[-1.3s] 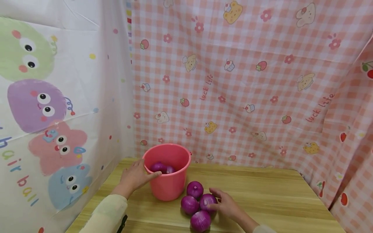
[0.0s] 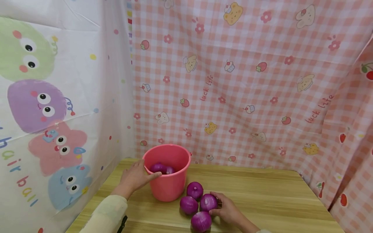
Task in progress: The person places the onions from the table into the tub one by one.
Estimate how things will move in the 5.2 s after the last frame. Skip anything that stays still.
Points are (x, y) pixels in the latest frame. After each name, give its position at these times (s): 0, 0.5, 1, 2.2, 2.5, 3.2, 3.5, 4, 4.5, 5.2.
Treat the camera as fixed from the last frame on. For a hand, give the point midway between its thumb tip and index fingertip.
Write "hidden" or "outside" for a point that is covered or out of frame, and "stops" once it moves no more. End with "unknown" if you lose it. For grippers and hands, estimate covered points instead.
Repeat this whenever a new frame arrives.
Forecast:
purple onion: (209, 203) (209, 199) (209, 193) (205, 171) (203, 165) (188, 153) (182, 153) (171, 170) stops
right hand: (208, 198) (208, 194) (208, 188) (204, 166) (203, 160) (189, 149) (183, 149) (188, 150) (196, 156) (206, 171)

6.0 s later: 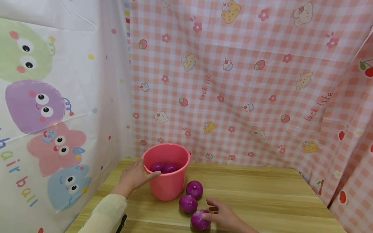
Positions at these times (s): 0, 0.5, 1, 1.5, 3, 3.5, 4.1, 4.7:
purple onion: (200, 220) (201, 220) (202, 218) (202, 206) (193, 158) (185, 153) (171, 168) (171, 168)
right hand: (203, 203) (200, 211) (200, 210) (202, 199) (193, 154) (184, 149) (187, 150) (196, 164)

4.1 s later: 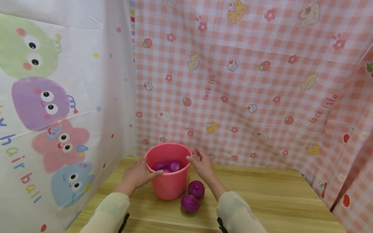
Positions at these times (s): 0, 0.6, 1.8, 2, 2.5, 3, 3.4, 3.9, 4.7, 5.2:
purple onion: (190, 203) (190, 203) (190, 204) (190, 204) (189, 203) (195, 189) (201, 171) (198, 159) (174, 167) (174, 167)
right hand: (190, 150) (199, 164) (192, 197) (192, 197) (192, 196) (196, 185) (202, 168) (197, 155) (187, 151) (197, 159)

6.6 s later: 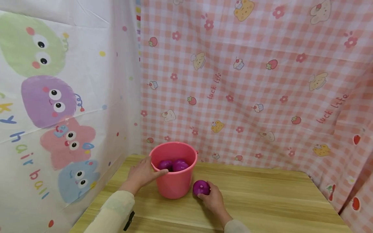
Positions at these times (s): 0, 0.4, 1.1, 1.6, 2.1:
purple onion: (201, 189) (203, 189) (210, 160) (195, 150) (180, 156)
right hand: (201, 184) (203, 184) (209, 157) (195, 147) (185, 148)

